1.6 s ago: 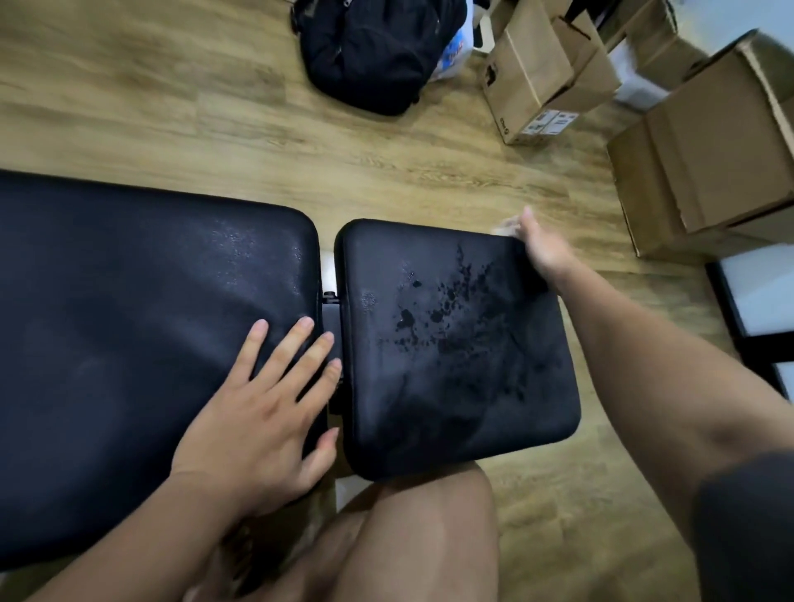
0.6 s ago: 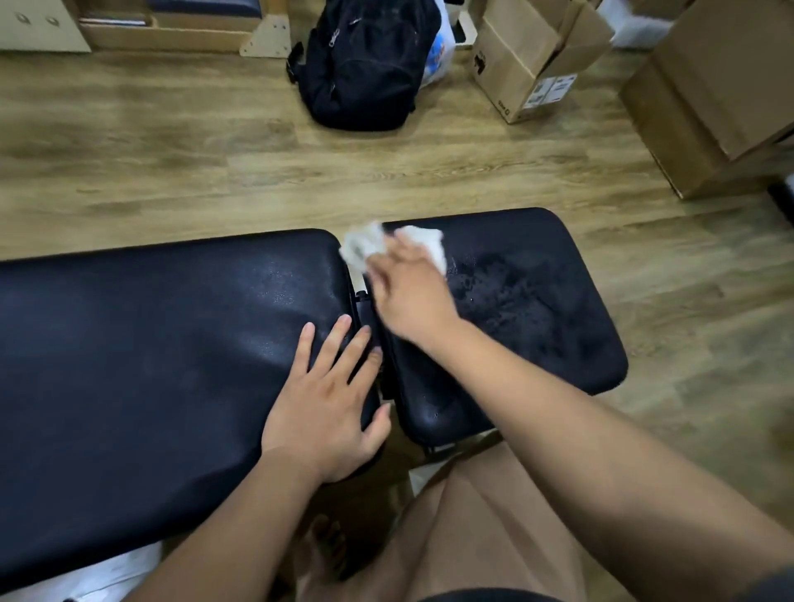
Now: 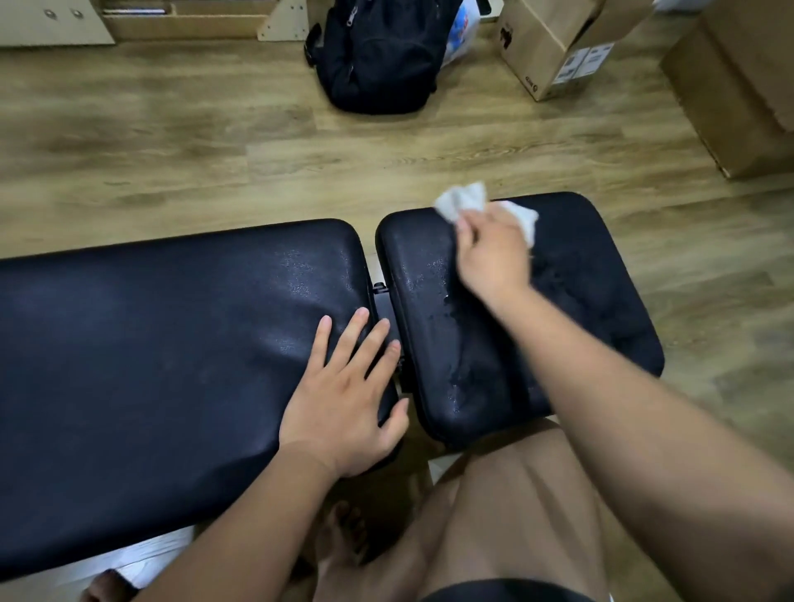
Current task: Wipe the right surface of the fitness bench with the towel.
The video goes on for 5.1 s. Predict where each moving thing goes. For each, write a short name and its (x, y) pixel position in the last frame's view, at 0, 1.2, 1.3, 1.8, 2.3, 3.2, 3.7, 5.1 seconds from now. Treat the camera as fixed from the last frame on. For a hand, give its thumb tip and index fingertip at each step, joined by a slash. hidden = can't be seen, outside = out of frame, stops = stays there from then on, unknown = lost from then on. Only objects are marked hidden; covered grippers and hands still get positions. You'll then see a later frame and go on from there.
small white frayed towel: (484, 209) (402, 220) (406, 263) (564, 232) (551, 233) (432, 246) (539, 231) (454, 238)
right hand: (456, 230)/(454, 233) (398, 266)/(386, 257) (403, 299)/(388, 289) (581, 242)/(563, 241) (573, 241)/(557, 243) (405, 270)/(419, 259) (517, 243)/(513, 241) (473, 255)/(466, 245)

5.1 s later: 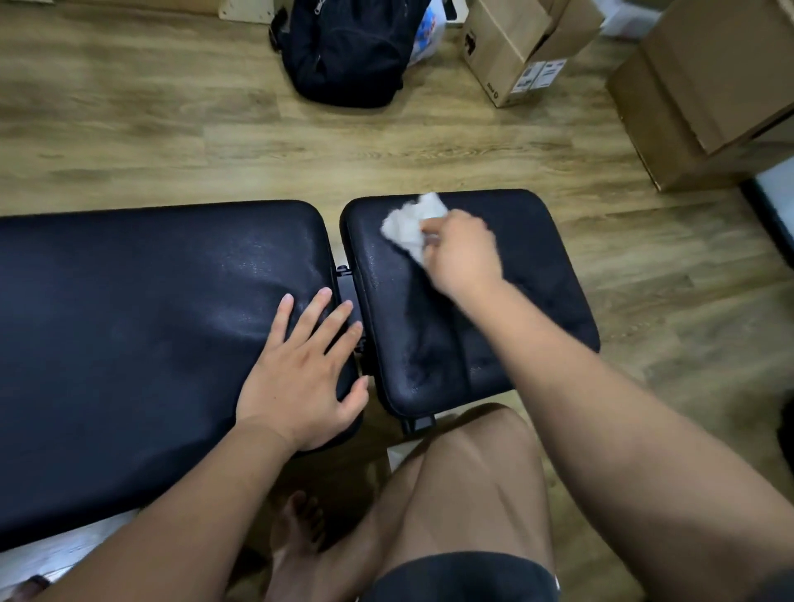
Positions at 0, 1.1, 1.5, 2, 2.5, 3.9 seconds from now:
small white frayed towel: (414, 226) (516, 237) (425, 255) (370, 257) (424, 248) (391, 298)
right hand: (432, 243)/(426, 233) (533, 260)/(520, 242) (431, 277)/(431, 250) (357, 301)/(344, 269) (404, 285)/(399, 261) (397, 331)/(385, 303)

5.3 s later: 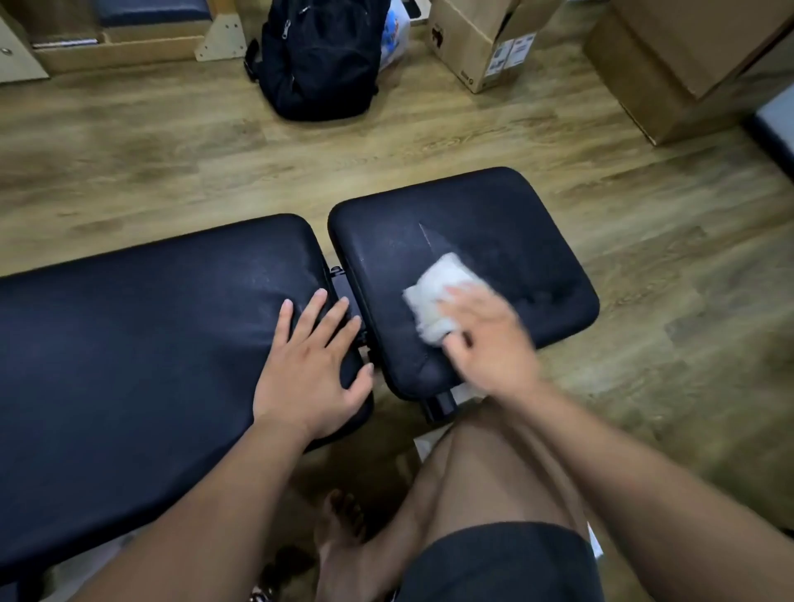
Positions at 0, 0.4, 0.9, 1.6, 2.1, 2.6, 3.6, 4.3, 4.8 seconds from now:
small white frayed towel: (440, 295) (433, 313) (529, 305) (498, 342) (560, 311) (556, 290) (392, 293) (495, 204) (411, 299)
right hand: (470, 323)/(461, 295) (431, 359)/(426, 325) (523, 338)/(526, 316) (465, 370)/(492, 349) (567, 320)/(568, 312) (549, 310)/(551, 291) (396, 343)/(377, 305) (463, 225)/(466, 190) (402, 365)/(380, 319)

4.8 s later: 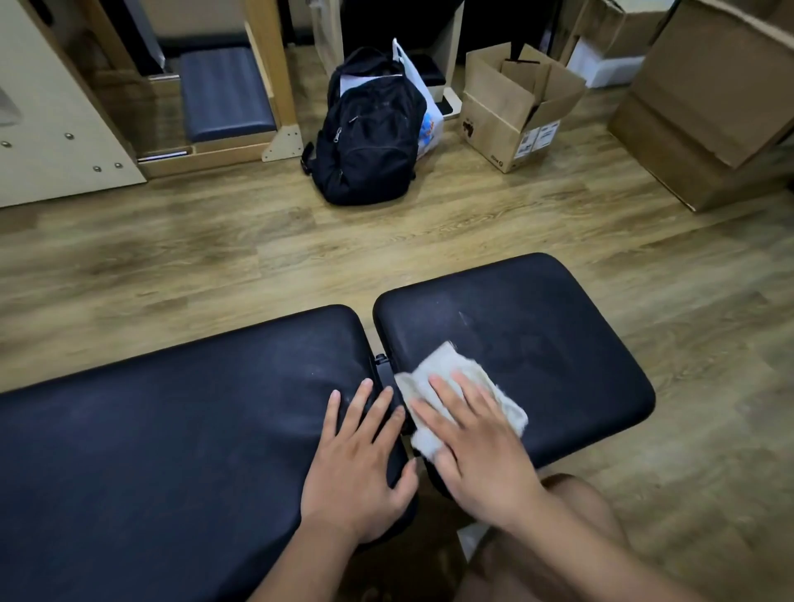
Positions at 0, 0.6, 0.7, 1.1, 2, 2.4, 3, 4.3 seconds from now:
small white frayed towel: (454, 390) (425, 331) (428, 317) (567, 327) (454, 404) (420, 313) (571, 312) outside
left hand: (416, 462)/(398, 415) (416, 459)/(399, 411) (416, 457)/(400, 404) (414, 454)/(398, 405) (414, 453)/(399, 405) (413, 454)/(398, 406) (413, 460)/(396, 415) outside
right hand: (446, 461)/(423, 409) (400, 350)/(392, 315) (406, 332)/(400, 298) (564, 323)/(564, 299) (420, 427)/(410, 391) (392, 314)/(381, 289) (569, 303)/(569, 282) outside

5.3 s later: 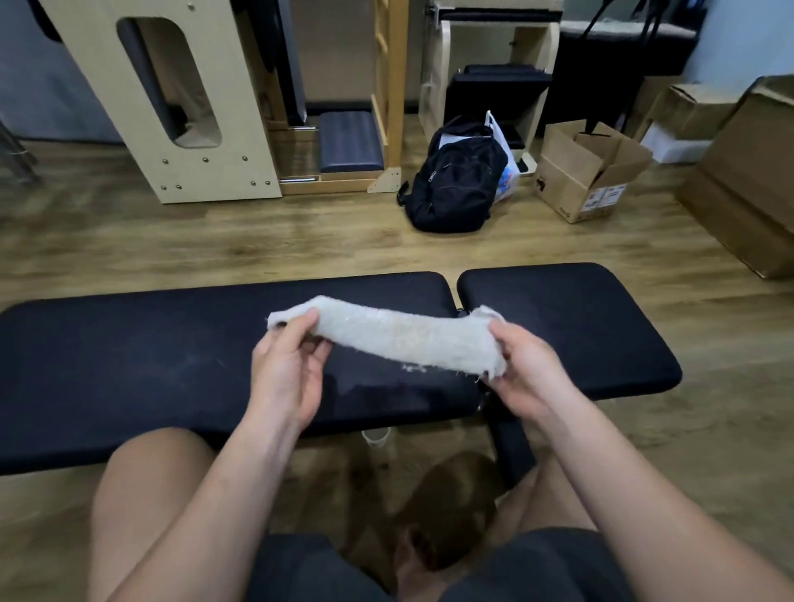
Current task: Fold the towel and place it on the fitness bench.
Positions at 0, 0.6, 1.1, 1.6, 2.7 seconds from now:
small white frayed towel: (391, 335) (378, 375) (383, 360) (376, 361) (323, 374)
left hand: (314, 314)/(311, 310) (304, 414)/(304, 417) (283, 370)/(284, 372) (298, 386)/(295, 397) (299, 402)/(292, 400)
right hand: (488, 328)/(474, 325) (471, 381)/(467, 373) (478, 328)/(477, 325) (450, 351)/(458, 351) (362, 376)/(365, 374)

